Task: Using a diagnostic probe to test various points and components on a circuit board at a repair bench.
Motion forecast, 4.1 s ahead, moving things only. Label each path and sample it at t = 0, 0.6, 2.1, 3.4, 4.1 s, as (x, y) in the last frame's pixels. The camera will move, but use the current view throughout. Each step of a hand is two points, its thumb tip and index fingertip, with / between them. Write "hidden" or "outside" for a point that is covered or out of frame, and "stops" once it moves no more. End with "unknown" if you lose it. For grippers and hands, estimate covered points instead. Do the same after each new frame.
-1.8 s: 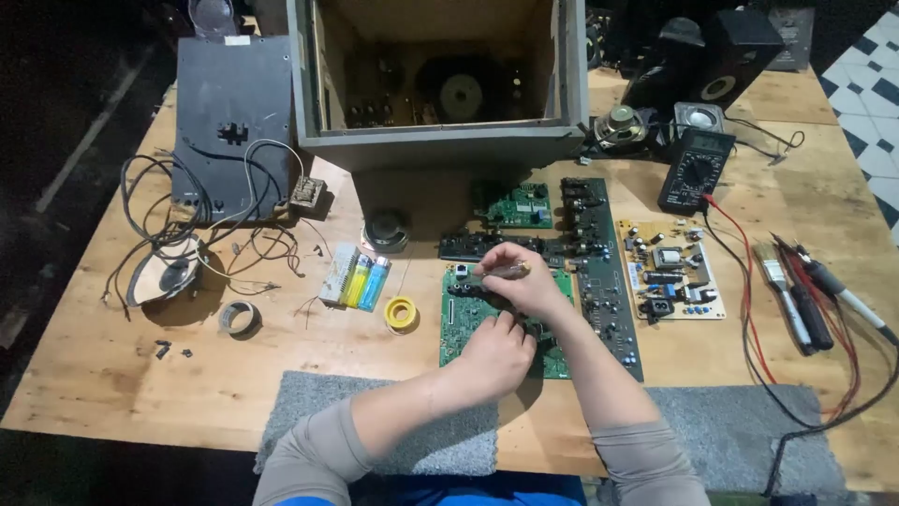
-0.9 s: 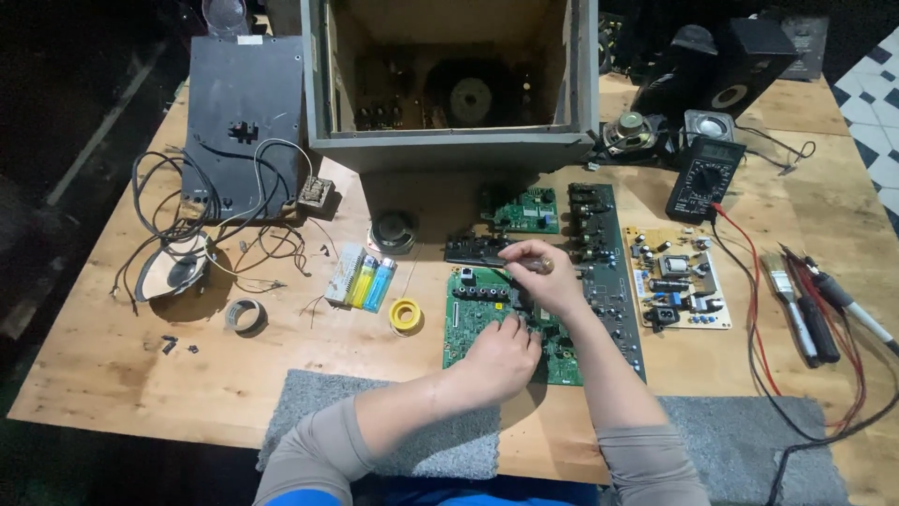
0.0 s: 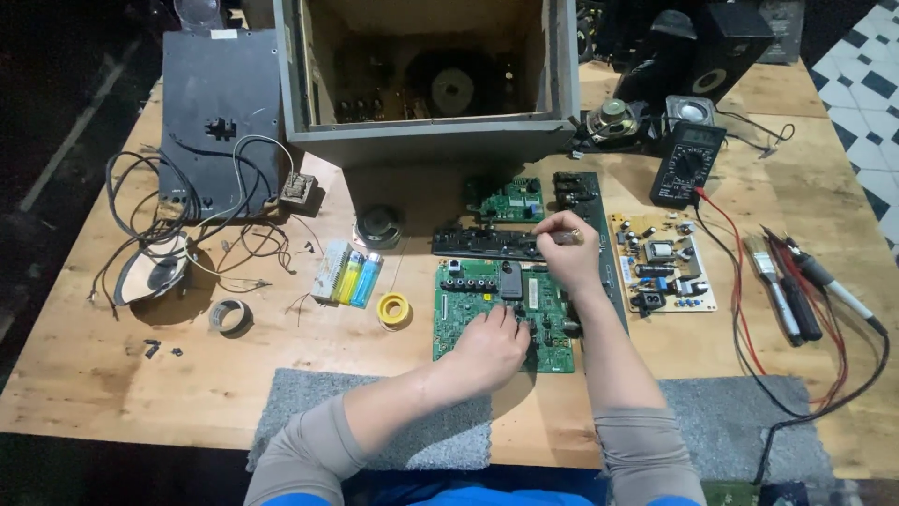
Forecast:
pen-shaped tester probe with a brass cap: (559, 238) (574, 229) (578, 234) (503, 270) (467, 314)
left hand: (521, 347)/(523, 324) (522, 345)/(522, 325) (482, 292)/(483, 267) (432, 291)/(446, 254) (436, 316)/(454, 256)
right hand: (541, 236)/(533, 229) (555, 227)/(549, 217) (559, 228)/(557, 218) (475, 273)/(476, 263) (449, 320)/(443, 318)

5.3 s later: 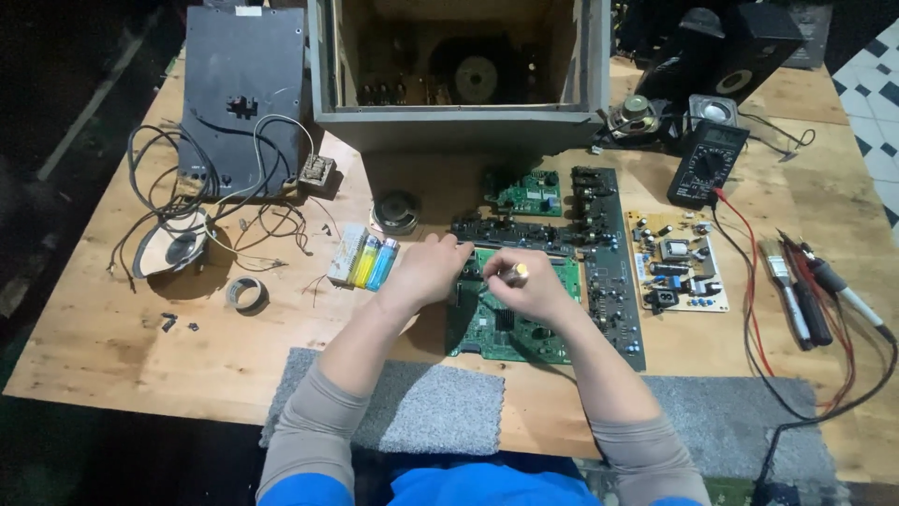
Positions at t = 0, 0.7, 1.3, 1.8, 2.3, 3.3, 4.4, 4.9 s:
pen-shaped tester probe with a brass cap: (508, 275) (528, 271) (548, 264) (569, 304) (542, 330) (551, 327) (516, 327) (507, 315)
left hand: (447, 293)/(468, 250) (451, 274)/(467, 253) (449, 290)/(464, 257) (494, 344)/(494, 332) (519, 391)/(533, 367) (536, 408)/(548, 383) (535, 412)/(537, 395) (553, 431)/(537, 393)
right hand: (490, 279)/(484, 280) (509, 276)/(502, 279) (511, 267)/(511, 267) (527, 292)/(528, 284) (513, 319)/(510, 323) (522, 315)/(516, 304) (484, 329)/(484, 324) (484, 311)/(487, 308)

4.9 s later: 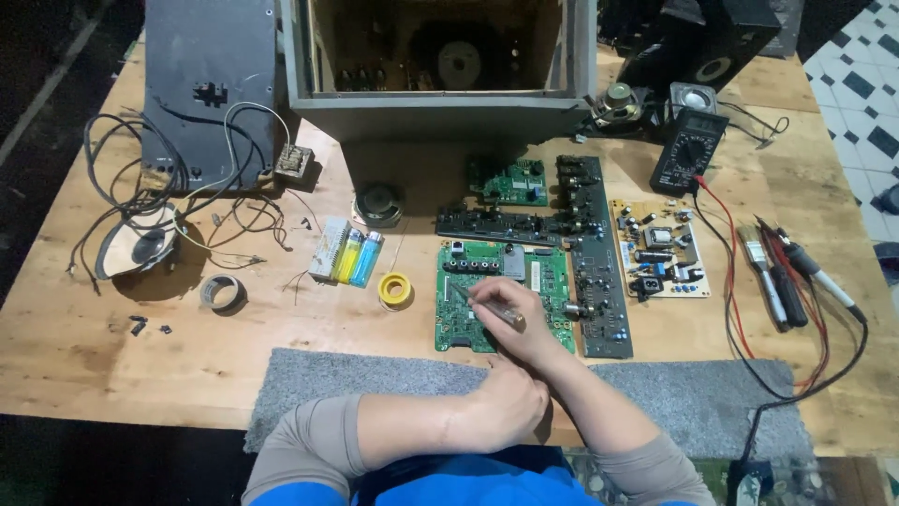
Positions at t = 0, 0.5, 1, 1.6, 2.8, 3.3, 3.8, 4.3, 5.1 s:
pen-shaped tester probe with a brass cap: (497, 309) (497, 326) (512, 307) (528, 245) (524, 255) (550, 239) (549, 245) (568, 228) (569, 231)
left hand: (545, 423)/(528, 386) (527, 403)/(530, 389) (525, 397)/(524, 384) (525, 403)/(533, 372) (520, 398)/(532, 371) (529, 392)/(533, 385) (528, 399)/(526, 387) stops
right hand: (474, 306)/(477, 302) (467, 324)/(469, 321) (481, 300)/(478, 298) (503, 252)/(501, 252) (509, 266)/(505, 268) (529, 249)/(522, 251) (532, 261)/(526, 264) (547, 234)/(540, 235) (551, 241)/(543, 242)

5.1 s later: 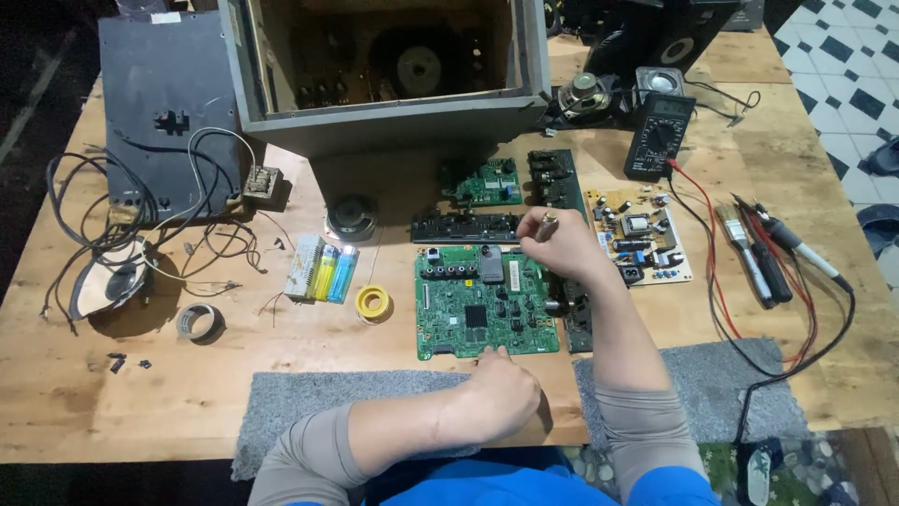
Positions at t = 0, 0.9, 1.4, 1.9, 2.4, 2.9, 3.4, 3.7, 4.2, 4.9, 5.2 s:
pen-shaped tester probe with a brass cap: (544, 229) (542, 232) (552, 235) (558, 245) (571, 245) (562, 250) (548, 252) (544, 293) (555, 288) stops
right hand: (527, 241)/(519, 243) (532, 247)/(524, 251) (534, 251)/(527, 246) (538, 261)/(532, 256) (554, 263)/(546, 263) (546, 265)/(537, 264) (528, 268)/(525, 269) (515, 288)/(511, 286) (528, 284)/(521, 285) stops

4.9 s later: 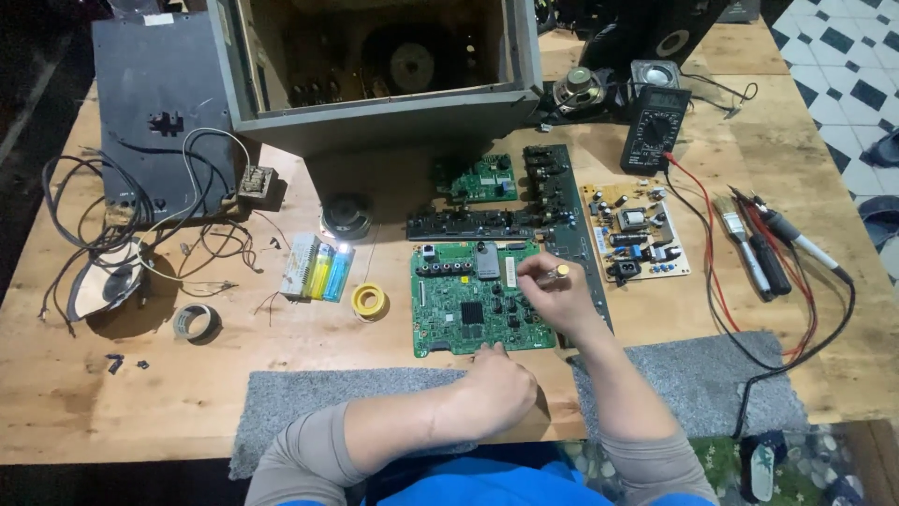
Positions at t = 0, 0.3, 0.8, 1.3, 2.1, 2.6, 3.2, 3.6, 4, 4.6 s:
pen-shaped tester probe with a brass cap: (549, 277) (551, 278) (531, 290) (525, 293) (517, 305) (547, 273) (560, 275) (530, 306) (535, 304) (537, 299)
right hand: (522, 278)/(516, 276) (523, 280)/(516, 279) (510, 293)/(502, 294) (501, 291)/(495, 290) (495, 301)/(488, 302) (512, 267)/(515, 270) (522, 274)/(517, 266) (509, 305)/(496, 302) (515, 310)/(501, 308) (519, 303)/(506, 301)

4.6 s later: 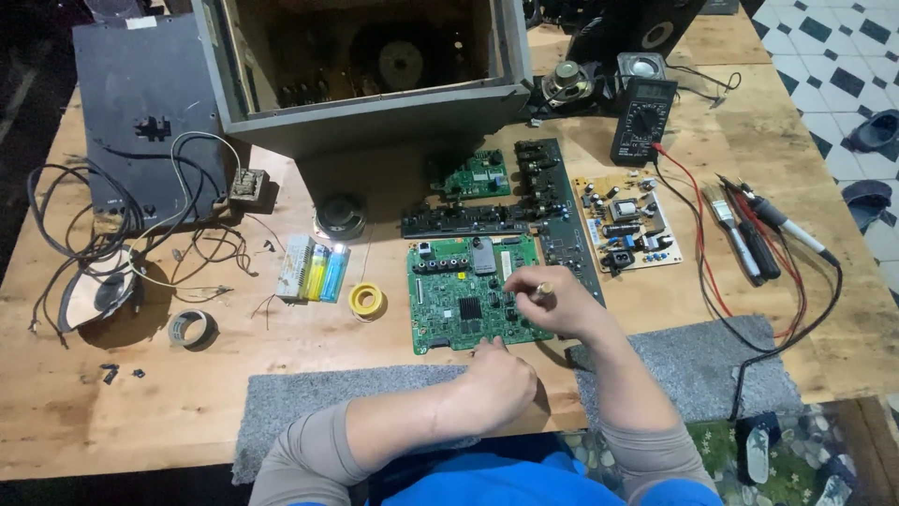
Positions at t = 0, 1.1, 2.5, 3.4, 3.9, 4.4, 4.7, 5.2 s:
pen-shaped tester probe with a brass cap: (535, 292) (550, 291) (519, 312) (503, 325) (510, 317) (524, 305) (531, 302) (522, 303)
left hand: (512, 386)/(511, 375) (510, 394)/(531, 364) (535, 447)/(545, 382) (513, 423)/(486, 355) (437, 348)/(437, 344) (439, 343)/(436, 353) (441, 341)/(437, 352) (510, 397)/(518, 368)
right hand: (517, 297)/(505, 295) (531, 302)/(520, 304) (485, 318)/(490, 320) (470, 330)/(476, 330) (474, 317)/(474, 317) (485, 306)/(486, 304) (491, 302)/(494, 299) (487, 306)/(490, 307)

